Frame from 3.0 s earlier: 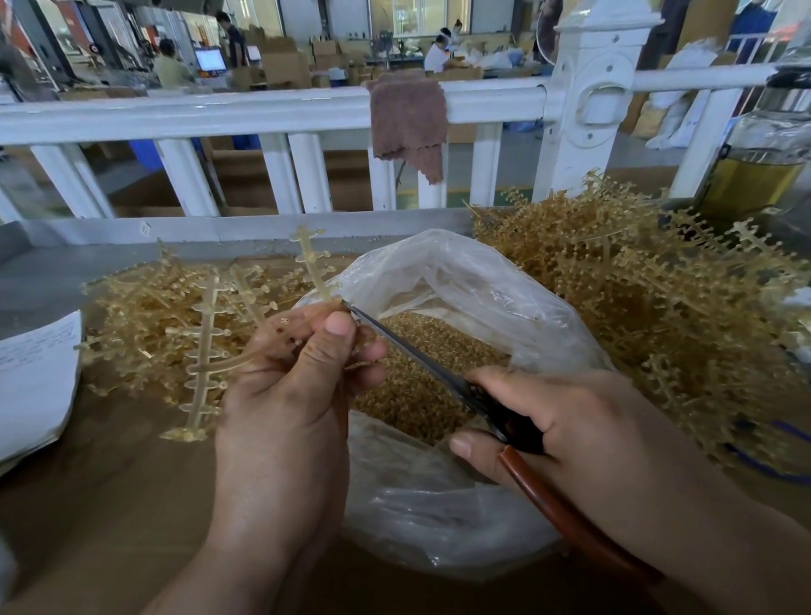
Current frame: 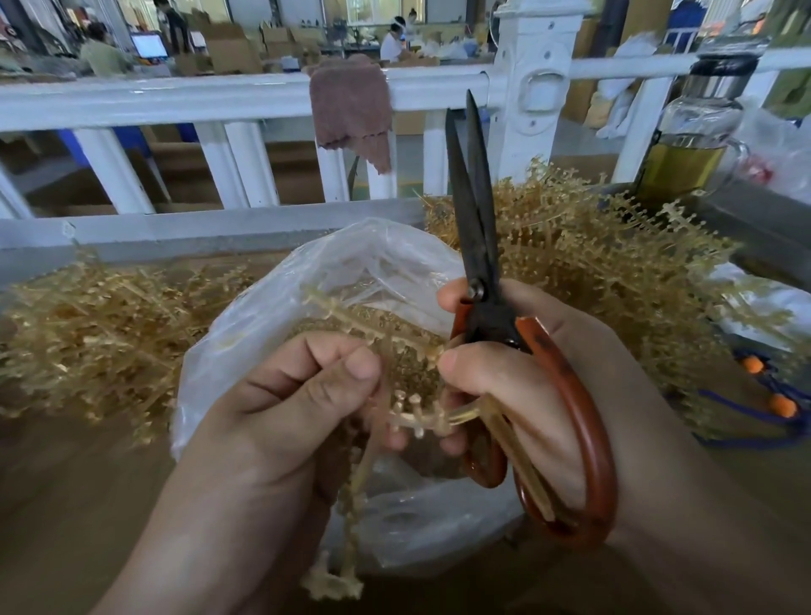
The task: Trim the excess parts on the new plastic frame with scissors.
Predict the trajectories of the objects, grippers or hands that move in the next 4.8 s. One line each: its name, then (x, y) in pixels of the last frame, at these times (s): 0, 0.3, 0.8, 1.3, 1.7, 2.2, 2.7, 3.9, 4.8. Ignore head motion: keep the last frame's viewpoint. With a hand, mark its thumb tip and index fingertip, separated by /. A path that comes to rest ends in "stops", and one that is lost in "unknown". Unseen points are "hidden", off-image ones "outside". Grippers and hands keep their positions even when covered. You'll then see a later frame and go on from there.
red-handled scissors: (494, 323) (486, 334) (455, 357) (470, 389) (472, 381) (483, 363) (476, 389) (466, 387) (453, 389)
amber branched plastic frame: (378, 418) (375, 404) (346, 394) (309, 376) (307, 373) (317, 391) (321, 391) stops
left hand: (424, 414)/(389, 398) (372, 368)/(376, 383) (337, 355)/(352, 339) (285, 320)/(287, 327) (280, 319)/(293, 337) (313, 336)/(312, 345) (309, 338)/(322, 358) (316, 343)/(316, 361) (315, 328)/(307, 353)
right hand: (422, 375)/(409, 313) (423, 376)/(418, 308) (399, 394)/(396, 308) (425, 445)/(411, 348) (430, 433)/(421, 350) (439, 426)/(420, 321) (438, 433)/(415, 362) (430, 424)/(418, 366) (414, 421)/(399, 378)

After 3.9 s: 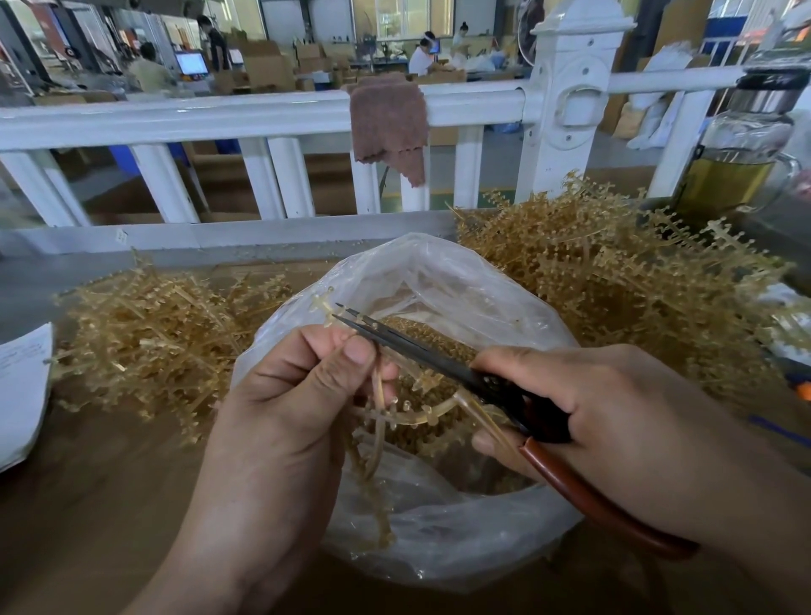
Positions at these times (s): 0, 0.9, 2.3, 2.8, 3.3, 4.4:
red-handled scissors: (513, 403) (500, 405) (498, 404) (492, 408) stops
amber branched plastic frame: (383, 403) (377, 402) (370, 403) stops
left hand: (370, 354)/(370, 372) (367, 340)/(362, 363) (355, 343)/(351, 348) (340, 333)/(350, 360) (339, 338)/(349, 363) (333, 335)/(333, 351)
right hand: (478, 439)/(462, 380) (463, 435)/(443, 390) (464, 427)/(452, 388) (463, 424)/(453, 398) (457, 423)/(447, 406) (472, 433)/(452, 395)

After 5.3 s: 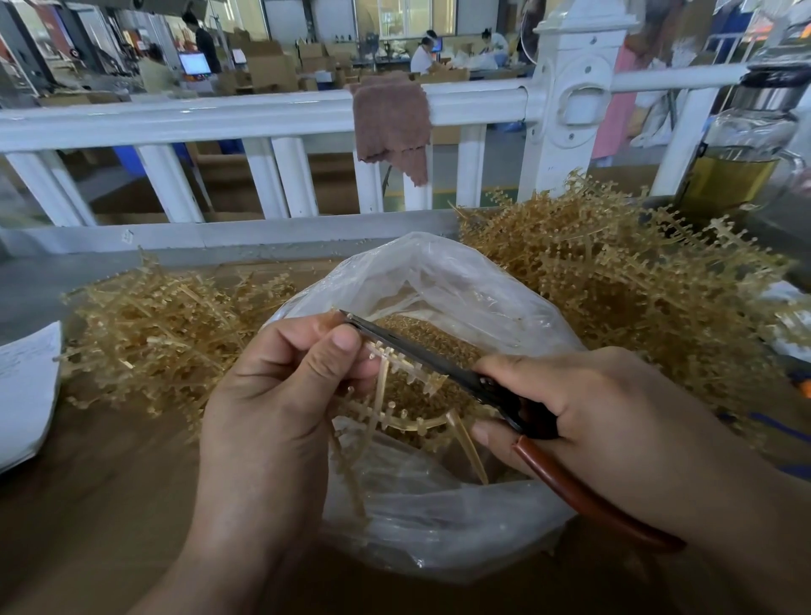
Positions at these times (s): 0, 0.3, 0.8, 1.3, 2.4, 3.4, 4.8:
red-handled scissors: (509, 404) (508, 406) (511, 402) (509, 402) (498, 408) (502, 403) (518, 356)
amber branched plastic frame: (381, 399) (378, 399) (379, 398) (378, 398) (376, 390) (390, 400) (402, 407)
left hand: (348, 333)/(348, 338) (349, 337)/(349, 341) (347, 330)/(344, 335) (350, 330)/(342, 333) (360, 338)/(342, 335) (343, 329)/(359, 345) (355, 346)/(374, 370)
right hand: (475, 427)/(468, 394) (475, 428)/(467, 398) (478, 429)/(463, 388) (476, 427)/(467, 383) (473, 434)/(468, 408) (474, 430)/(462, 394) (483, 381)/(452, 321)

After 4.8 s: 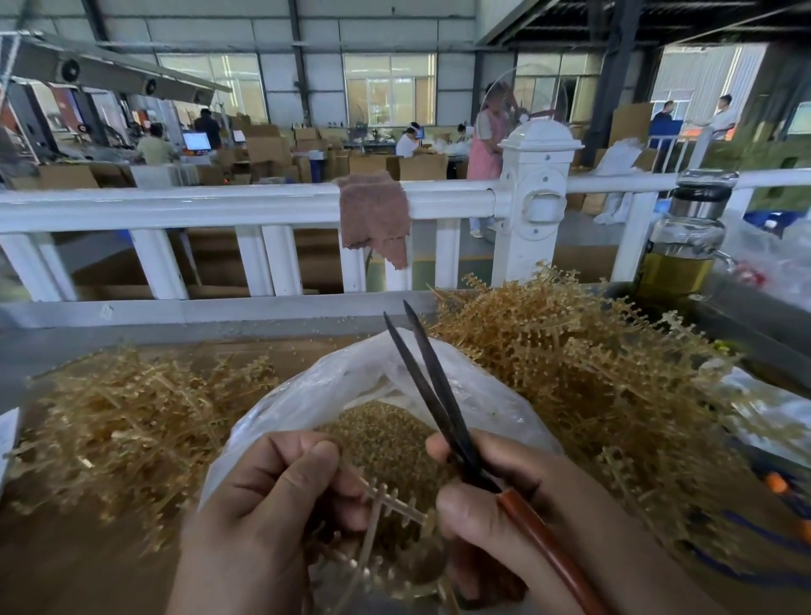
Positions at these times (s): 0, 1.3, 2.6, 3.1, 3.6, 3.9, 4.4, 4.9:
red-handled scissors: (484, 482) (525, 442) (479, 513) (476, 520) (479, 519) (475, 523) (466, 524) (457, 527)
amber branched plastic frame: (374, 526) (413, 487) (298, 417) (308, 422) (318, 422) (314, 423) (309, 422) (302, 423)
left hand: (328, 458)/(347, 484) (427, 549)/(417, 489) (302, 435)/(283, 437) (300, 441)/(292, 444) (313, 446)/(302, 447) (310, 448)/(298, 446) (308, 443)/(296, 447) (304, 443)/(293, 443)
right hand: (448, 520)/(424, 435) (470, 447)/(469, 396) (448, 582)/(430, 477) (438, 571)/(439, 510) (440, 566)/(434, 501) (441, 566)/(436, 501) (426, 560)/(436, 499) (422, 562)/(429, 510)

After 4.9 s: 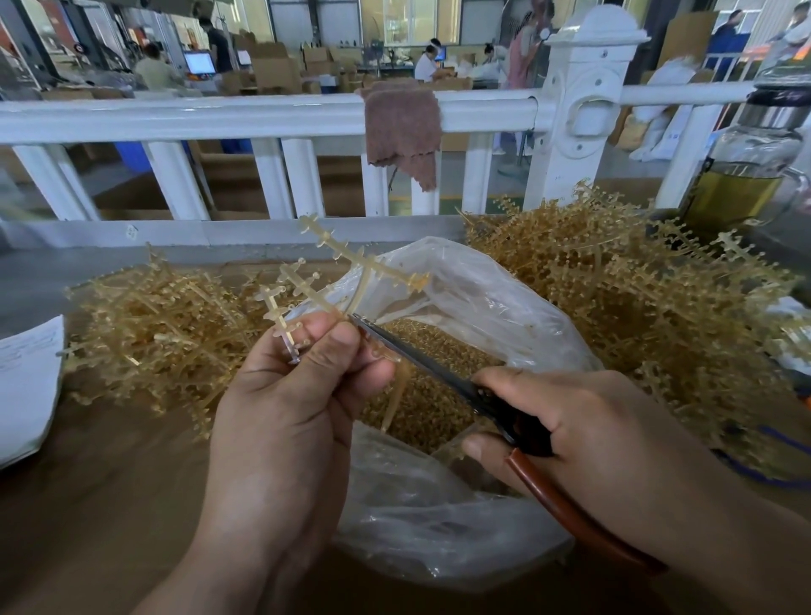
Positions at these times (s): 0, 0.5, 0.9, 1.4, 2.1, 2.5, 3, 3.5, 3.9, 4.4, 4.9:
red-handled scissors: (503, 416) (502, 414) (504, 414) (498, 421) (511, 417) (507, 420) (497, 418) (506, 438) (502, 418) stops
left hand: (350, 332)/(339, 331) (348, 332)/(337, 333) (348, 332)/(337, 333) (340, 327)/(341, 332) (335, 330)/(335, 330) (326, 322)/(338, 324) (326, 319)/(329, 321) (332, 314)/(330, 305) (331, 319)/(342, 318) (337, 321)/(348, 327) (338, 326)/(352, 330)
right hand: (472, 442)/(471, 405) (468, 445)/(462, 392) (470, 441)/(469, 407) (470, 450)/(477, 420) (474, 451)/(475, 412) (474, 462)/(466, 398) (467, 463)/(458, 382) (451, 468)/(439, 408) (469, 454)/(468, 400) (473, 440)/(472, 404) (470, 447)/(467, 409)

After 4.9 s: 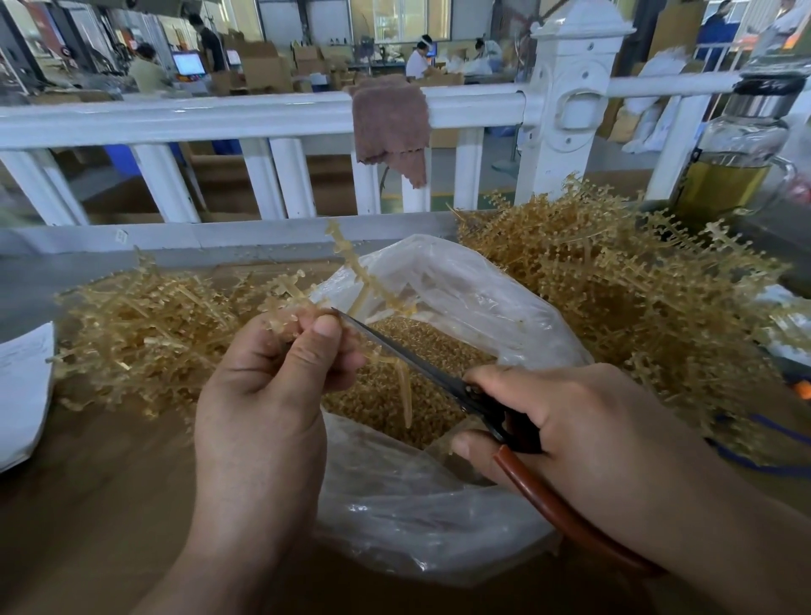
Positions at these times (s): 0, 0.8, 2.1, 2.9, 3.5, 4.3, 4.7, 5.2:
amber branched plastic frame: (348, 312) (353, 313) (365, 328) (365, 327) (373, 327) (372, 348) (376, 353) (378, 353)
left hand: (324, 325)/(339, 328) (320, 323)/(336, 331) (326, 333)/(345, 342) (317, 319)/(328, 338) (334, 324)/(342, 341) (317, 314)/(336, 333) (325, 324)/(343, 340) (332, 325)/(351, 346)
right hand: (457, 442)/(455, 404) (453, 448)/(453, 395) (449, 444)/(463, 418) (456, 451)/(455, 386) (454, 444)/(466, 413) (456, 439)/(466, 415) (459, 443)/(463, 397) (454, 441)/(455, 400)

